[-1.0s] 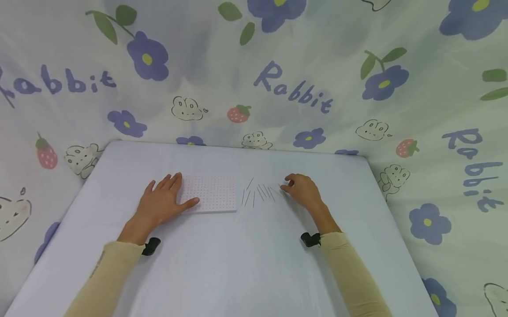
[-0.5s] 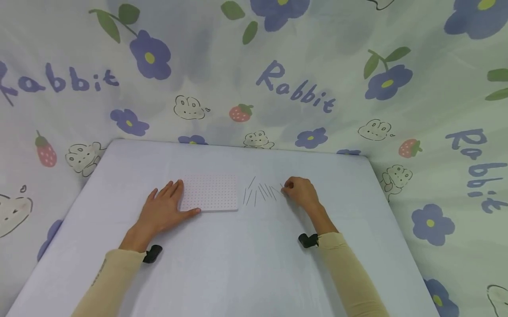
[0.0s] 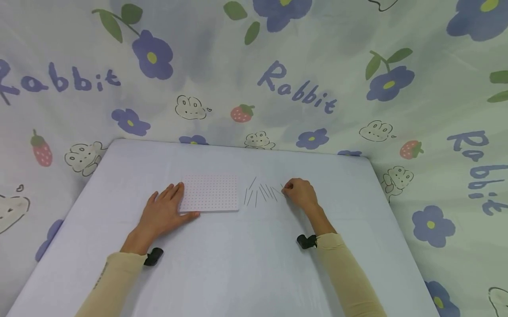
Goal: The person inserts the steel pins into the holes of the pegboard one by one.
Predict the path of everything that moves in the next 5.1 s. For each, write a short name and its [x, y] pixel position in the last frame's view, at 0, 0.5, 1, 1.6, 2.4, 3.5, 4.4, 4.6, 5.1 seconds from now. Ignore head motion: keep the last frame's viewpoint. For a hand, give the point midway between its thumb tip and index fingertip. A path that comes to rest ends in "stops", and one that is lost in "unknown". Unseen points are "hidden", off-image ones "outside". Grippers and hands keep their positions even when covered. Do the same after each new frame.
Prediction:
thin steel pin: [284, 193] [284, 193] [283, 193] [282, 192] [271, 188] [229, 182] [221, 184] [220, 183] [220, 180]
right hand: [276, 191] [277, 193] [277, 194] [277, 194] [265, 184] [221, 176] [212, 179] stops

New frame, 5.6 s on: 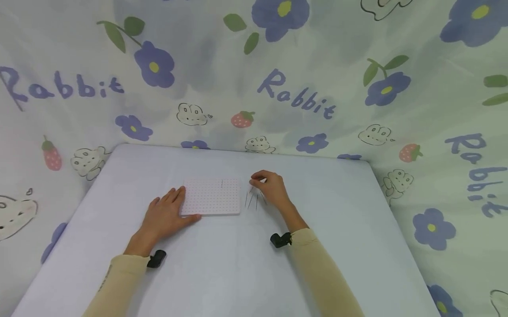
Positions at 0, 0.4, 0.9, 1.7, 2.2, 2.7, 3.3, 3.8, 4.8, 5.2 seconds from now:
thin steel pin: [278, 196] [278, 196] [276, 194] [276, 195] [276, 196] [277, 194] [277, 188] [257, 185] [228, 185] [226, 185]
right hand: [242, 180] [269, 190] [269, 195] [270, 197] [270, 196] [271, 196] [270, 191] [247, 184] [220, 182] [217, 183]

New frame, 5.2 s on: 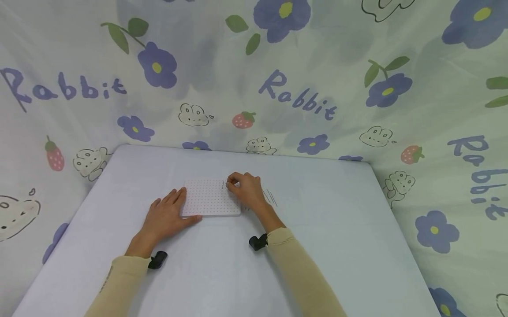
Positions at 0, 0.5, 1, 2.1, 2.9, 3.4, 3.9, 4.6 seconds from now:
right hand: [218, 184] [217, 184] [217, 185] [234, 186] [266, 200] [266, 200] [268, 201] [270, 201]

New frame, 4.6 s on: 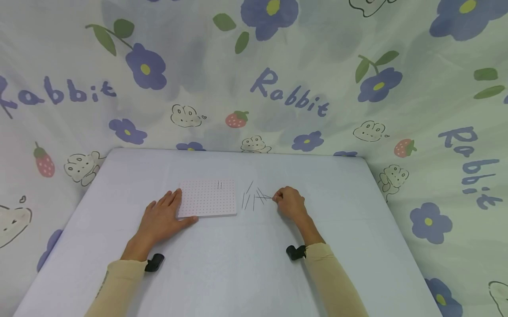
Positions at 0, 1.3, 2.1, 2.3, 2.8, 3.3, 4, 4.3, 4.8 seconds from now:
thin steel pin: [268, 196] [253, 183] [232, 174] [231, 175] [227, 183] stops
right hand: [266, 200] [248, 185] [225, 178] [222, 179] [218, 183] [215, 185] [215, 187] [217, 187] [247, 184]

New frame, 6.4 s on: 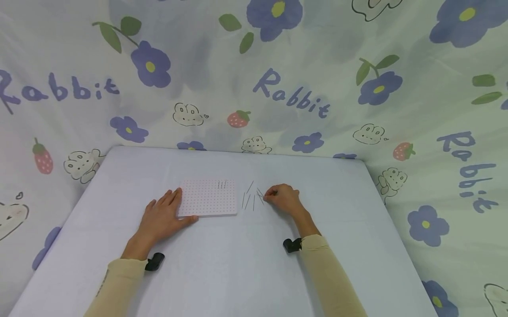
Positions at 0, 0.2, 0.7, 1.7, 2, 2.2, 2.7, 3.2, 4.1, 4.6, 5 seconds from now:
thin steel pin: [261, 196] [260, 196] [260, 195] [252, 186] [239, 185] [232, 186] stops
right hand: [257, 198] [257, 199] [257, 199] [248, 188] [235, 187] [226, 189] [222, 188] stops

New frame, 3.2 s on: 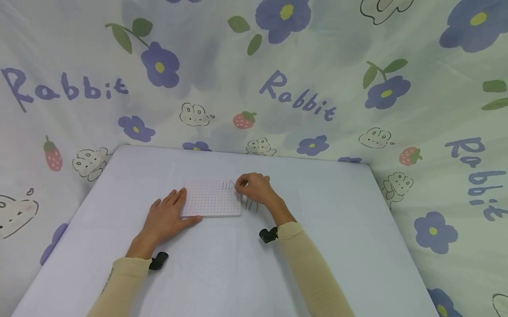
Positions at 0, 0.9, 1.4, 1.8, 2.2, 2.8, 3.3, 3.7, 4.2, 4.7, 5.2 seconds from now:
right hand: [228, 188] [226, 188] [226, 189] [227, 190] [242, 176] [257, 190] [258, 196] stops

